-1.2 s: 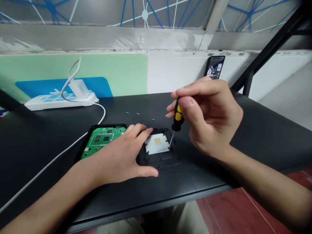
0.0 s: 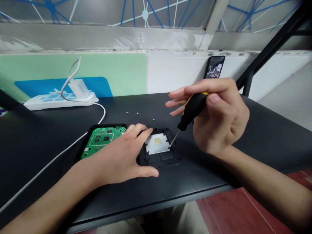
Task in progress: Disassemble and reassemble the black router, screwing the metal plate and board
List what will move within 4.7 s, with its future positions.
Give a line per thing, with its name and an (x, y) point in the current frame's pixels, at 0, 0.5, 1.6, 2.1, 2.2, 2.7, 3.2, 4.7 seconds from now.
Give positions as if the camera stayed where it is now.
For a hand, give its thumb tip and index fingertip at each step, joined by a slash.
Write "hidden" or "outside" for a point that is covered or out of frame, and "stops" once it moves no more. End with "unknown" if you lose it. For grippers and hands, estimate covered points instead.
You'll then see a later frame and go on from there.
right hand: (213, 94)/(192, 89) (208, 96)/(190, 85) (213, 101)/(190, 90) (216, 103)/(194, 94) (195, 115)/(183, 98) (188, 111)/(185, 96) (186, 106)/(185, 92) (177, 109)/(186, 81)

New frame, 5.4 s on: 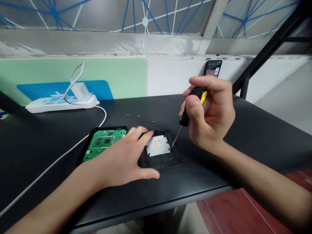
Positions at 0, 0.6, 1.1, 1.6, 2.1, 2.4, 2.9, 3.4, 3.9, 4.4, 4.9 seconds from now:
black and yellow screwdriver: (187, 113) (187, 115) (186, 115) (185, 103) (173, 103) (172, 105) (171, 104) (177, 100) (177, 101) (183, 97) (183, 104)
small black screw: (170, 150) (171, 148) (170, 147) (158, 128) (150, 122) (152, 125) (149, 126) (151, 121) (150, 126) hidden hidden
left hand: (159, 174)/(155, 135) (160, 174)/(156, 135) (160, 174)/(155, 135) (160, 179)/(156, 144) (156, 190)/(157, 142) (154, 185)/(158, 143) (155, 185)/(159, 143) (157, 187)/(158, 143) (154, 187)/(155, 130) (155, 183)/(153, 126) (160, 182)/(160, 136)
right hand: (184, 106)/(192, 81) (183, 107)/(190, 83) (189, 103)/(191, 82) (187, 97)/(197, 79) (174, 96)/(184, 88) (172, 98)/(179, 91) (174, 92)/(181, 88) (179, 90)/(188, 85) (180, 91)/(187, 85) (189, 86)/(195, 81) (182, 96)/(191, 78)

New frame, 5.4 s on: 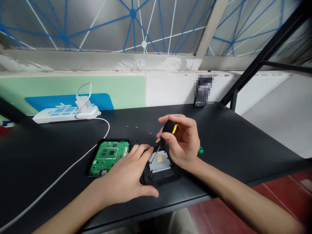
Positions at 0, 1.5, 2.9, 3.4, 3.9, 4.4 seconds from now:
black and yellow screwdriver: (165, 135) (156, 137) (150, 145) (151, 143) (151, 141) (154, 145)
left hand: (159, 193)/(157, 150) (159, 193)/(158, 152) (159, 192)/(157, 157) (158, 190)/(157, 154) (158, 192)/(157, 155) (158, 191)/(155, 160)
right hand: (162, 135)/(171, 118) (155, 139)/(155, 123) (148, 145)/(144, 138) (142, 147)/(146, 136) (146, 150)/(140, 133) (162, 142)/(144, 136)

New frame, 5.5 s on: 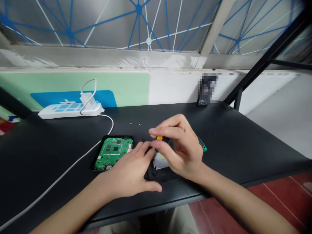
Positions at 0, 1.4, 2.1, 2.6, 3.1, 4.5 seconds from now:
black and yellow screwdriver: (161, 140) (163, 141) (165, 140) (167, 140) (167, 139) (163, 140)
right hand: (153, 143)/(149, 133) (164, 137)/(158, 128) (160, 145)/(157, 133) (157, 141)/(158, 133) (161, 139)/(158, 128) (164, 140)/(161, 125)

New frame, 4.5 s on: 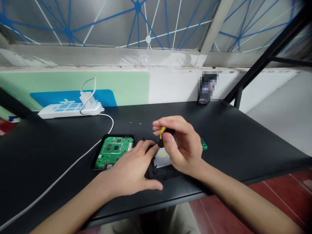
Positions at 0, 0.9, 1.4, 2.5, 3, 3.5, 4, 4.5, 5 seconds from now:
black and yellow screwdriver: (163, 138) (166, 140) (166, 138) (178, 120) (174, 115) stops
small black screw: (154, 159) (154, 159) (154, 159) (159, 145) (154, 131) (153, 134) (150, 133) (149, 133) hidden
left hand: (161, 186)/(162, 150) (162, 186)/(161, 151) (161, 185)/(161, 149) (162, 187)/(161, 147) (161, 190)/(161, 151) (160, 190)/(162, 151) (144, 139)/(141, 131) (149, 133)/(147, 135) (148, 136)/(147, 136)
right hand: (165, 138)/(162, 123) (175, 138)/(164, 123) (161, 143)/(162, 122) (185, 107)/(186, 98) (179, 105)/(182, 101) (176, 107)/(178, 104) (177, 105)/(178, 103) (178, 105)/(179, 103) (179, 103)/(180, 102)

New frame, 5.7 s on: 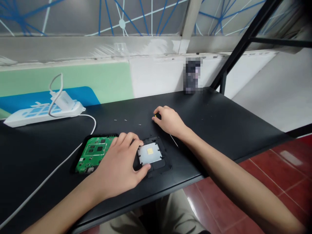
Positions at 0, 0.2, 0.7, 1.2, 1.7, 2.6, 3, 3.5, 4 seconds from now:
black and yellow screwdriver: (172, 136) (160, 117) (165, 131) stops
metal plate with yellow pad: (150, 153) (150, 153) (149, 154) (150, 152) (140, 131) (139, 132) (140, 132) stops
left hand: (147, 163)/(144, 149) (146, 162)/(144, 151) (147, 162)/(144, 152) (147, 160)/(145, 153) (135, 139)/(135, 122) (133, 138)/(133, 124) stops
right hand: (155, 117)/(155, 114) (155, 118)/(156, 113) (158, 171)/(149, 140) (157, 163)/(150, 143) (146, 142)/(142, 122) (149, 142)/(143, 121) (149, 142)/(143, 120) (150, 142)/(144, 120) (149, 143)/(145, 122)

